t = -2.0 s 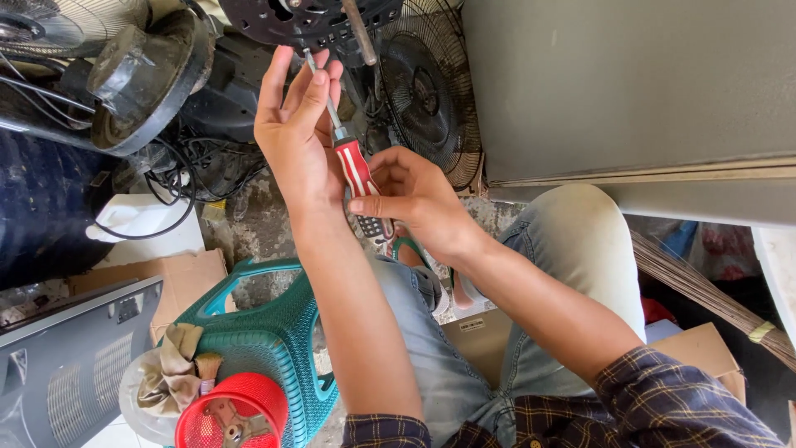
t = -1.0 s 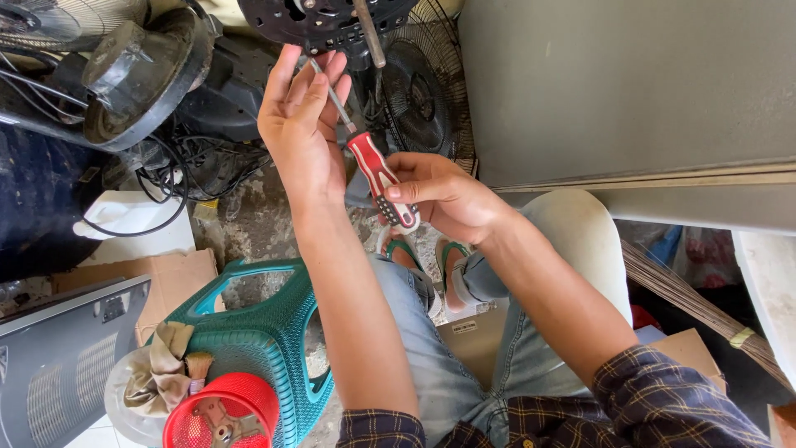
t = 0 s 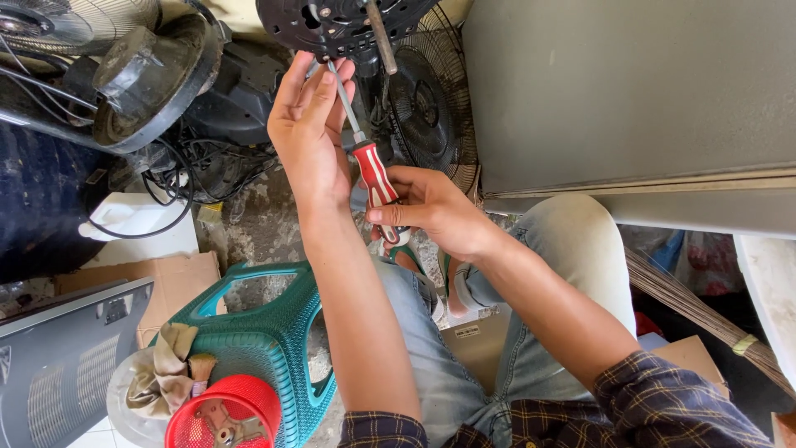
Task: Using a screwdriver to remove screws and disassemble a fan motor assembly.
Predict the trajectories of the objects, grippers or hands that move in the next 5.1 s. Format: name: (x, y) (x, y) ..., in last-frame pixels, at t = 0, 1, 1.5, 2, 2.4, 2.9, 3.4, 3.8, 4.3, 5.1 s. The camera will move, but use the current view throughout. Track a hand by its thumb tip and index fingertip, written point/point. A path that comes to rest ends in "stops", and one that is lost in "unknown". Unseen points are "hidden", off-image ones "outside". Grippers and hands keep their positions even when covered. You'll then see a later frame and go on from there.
right hand: (376, 218)/(367, 200) (384, 200)/(356, 184) (382, 197)/(361, 197) (393, 199)/(364, 194) (394, 193)/(366, 198) (392, 208)/(369, 196) (380, 214)/(366, 194) (390, 209)/(369, 195) (382, 210)/(370, 187) (379, 207)/(366, 183)

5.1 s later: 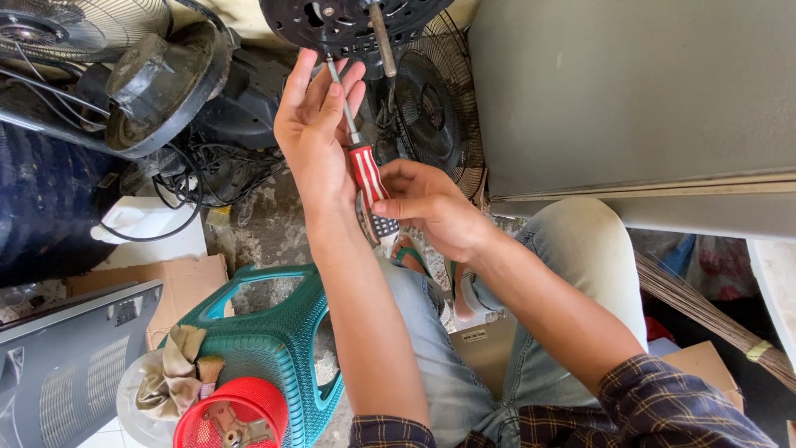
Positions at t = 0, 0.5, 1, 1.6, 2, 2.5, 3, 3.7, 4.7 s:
flag-patterned screwdriver: (361, 158) (366, 158) (376, 159) (390, 148) (398, 143) (398, 141) (397, 139) (398, 140) (362, 217)
small metal screw: (328, 57) (329, 62) (331, 61) (334, 59) (320, 65) hidden hidden (291, 113) hidden
left hand: (337, 91)/(310, 53) (329, 80)/(314, 56) (328, 68)/(307, 60) (333, 70)/(324, 67) (320, 77)/(313, 71) (314, 78)/(305, 69) (317, 80)/(312, 73) (284, 122)/(283, 111) (216, 413)/(203, 412)
right hand: (381, 209)/(368, 185) (378, 214)/(373, 188) (387, 217)/(388, 187) (409, 205)/(410, 177) (412, 198)/(414, 170) (412, 197)/(412, 167) (411, 197)/(411, 167) (406, 195)/(409, 165) (395, 257)/(387, 238)

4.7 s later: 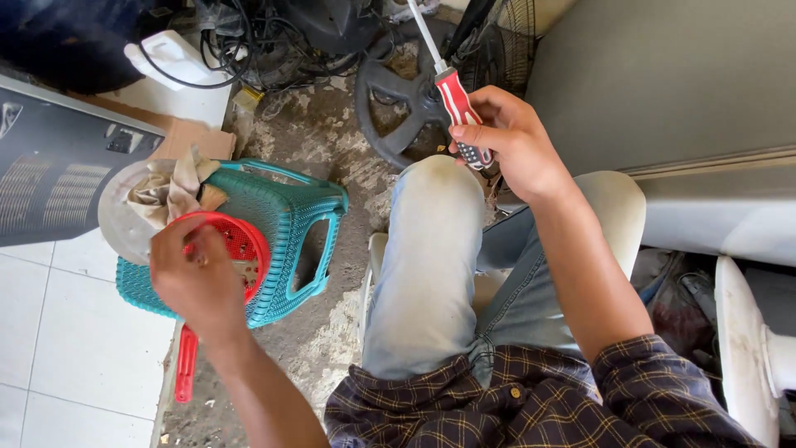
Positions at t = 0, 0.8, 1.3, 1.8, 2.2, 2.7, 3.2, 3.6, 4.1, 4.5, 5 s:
flag-patterned screwdriver: (448, 83) (526, 30) (511, 28) (515, 30) (520, 29) (526, 24) (513, 25) (525, 21) (518, 28) stops
left hand: (219, 229)/(210, 218) outside outside outside outside outside outside outside outside outside outside
right hand: (459, 135)/(457, 117) (523, 71)/(520, 43) (519, 65)/(505, 38) (521, 70)/(507, 46) (528, 67)/(514, 42) (532, 63)/(503, 49) (506, 73)/(496, 69) (526, 76)/(511, 63) (528, 90)/(491, 73) (523, 88)/(491, 79) (537, 84)/(493, 64)

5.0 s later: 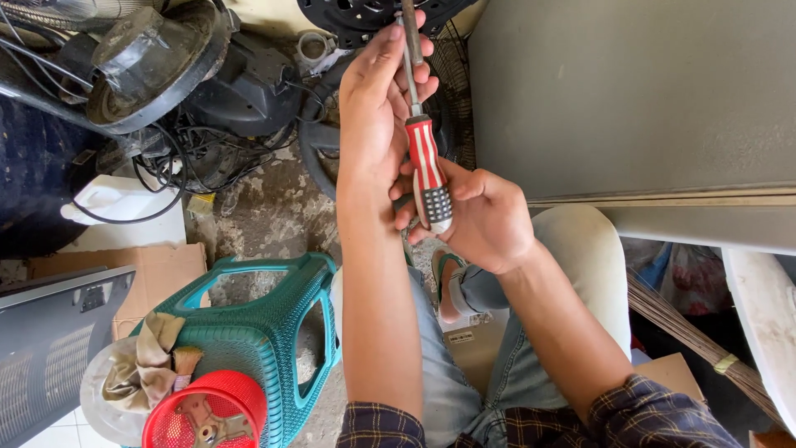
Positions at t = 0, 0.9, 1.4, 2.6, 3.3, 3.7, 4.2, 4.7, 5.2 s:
flag-patterned screwdriver: (419, 131) (413, 129) (415, 129) (466, 134) (470, 126) stops
left hand: (392, 41)/(417, 19) (395, 49)/(398, 23) (389, 47)/(402, 16) (383, 26)/(403, 27) (399, 36)/(388, 19) (407, 34)/(392, 23) (408, 34)/(393, 23) (407, 34)/(398, 17) (406, 37)/(393, 29)
right hand: (458, 186)/(407, 170) (455, 196)/(412, 169) (453, 198)/(417, 181) (484, 210)/(477, 166) (486, 202)/(481, 163) stops

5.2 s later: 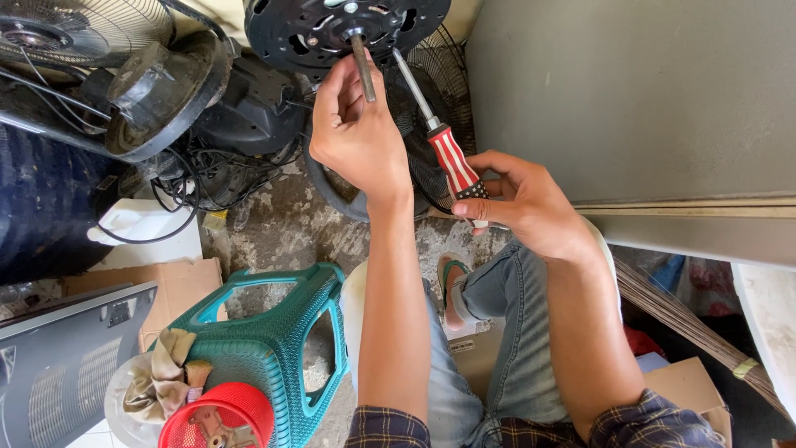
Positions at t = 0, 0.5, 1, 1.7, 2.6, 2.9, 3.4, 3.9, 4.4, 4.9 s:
flag-patterned screwdriver: (442, 141) (442, 141) (440, 141) (440, 140) (439, 141) (440, 139) (375, 228) (327, 303) (393, 222) (410, 167)
left hand: (370, 67)/(357, 61) (349, 64)/(370, 60) (374, 66)/(358, 57) (348, 70)/(351, 60) (345, 71)/(360, 65) (351, 96)/(354, 84) (311, 222)/(306, 213) (216, 445)/(211, 439) (290, 176)/(279, 160) (329, 80)/(244, 61)
right hand: (460, 211)/(455, 174) (459, 211)/(455, 173) (460, 212)/(454, 174) (459, 212)/(453, 174) (459, 212)/(453, 174) (459, 213)/(452, 174) (408, 279)/(399, 249) (374, 338)/(358, 322) (435, 278)/(413, 255) (411, 251)/(410, 199)

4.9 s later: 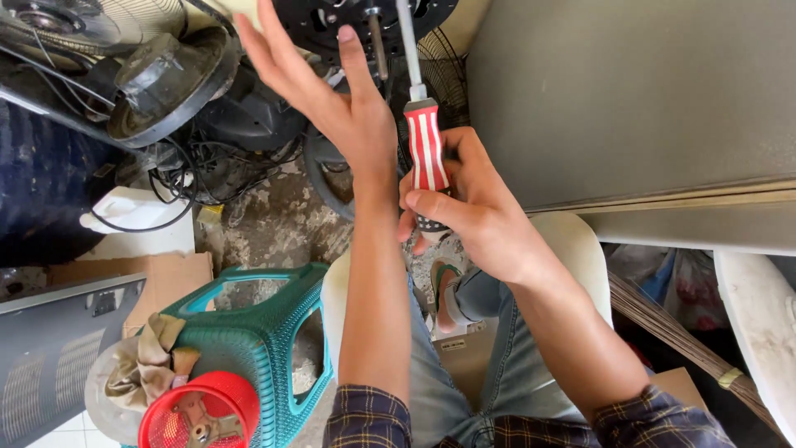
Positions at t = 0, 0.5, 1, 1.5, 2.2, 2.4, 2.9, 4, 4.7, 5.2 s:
flag-patterned screwdriver: (422, 118) (388, 151) (380, 142) (381, 137) (379, 127) (385, 122) (355, 126) (362, 134) (355, 139) (355, 138)
black fan motor assembly with shaft: (367, 15) (363, 14) (368, 17) (369, 15) (371, 4) (352, 1) stops
small metal screw: (331, 19) (331, 19) (331, 19) (331, 19) (348, 17) (349, 16) (339, 14) (334, 22) stops
left hand: (347, 37)/(269, 9) (328, 33)/outside (326, 37)/outside (328, 36)/outside (330, 39)/(286, 0) (345, 64)/(317, 62) (337, 63)/(368, 80) (331, 58)/(352, 35) (321, 50)/(345, 27) (331, 51)/(347, 25)
right hand: (418, 200)/(419, 154) (401, 199)/(381, 155) (392, 189)/(376, 150) (392, 183)/(376, 148) (395, 172)/(378, 151) (390, 172)/(389, 133) (382, 175)/(343, 164) (378, 202)/(349, 184) (368, 216)/(351, 177) (377, 196)/(339, 175)

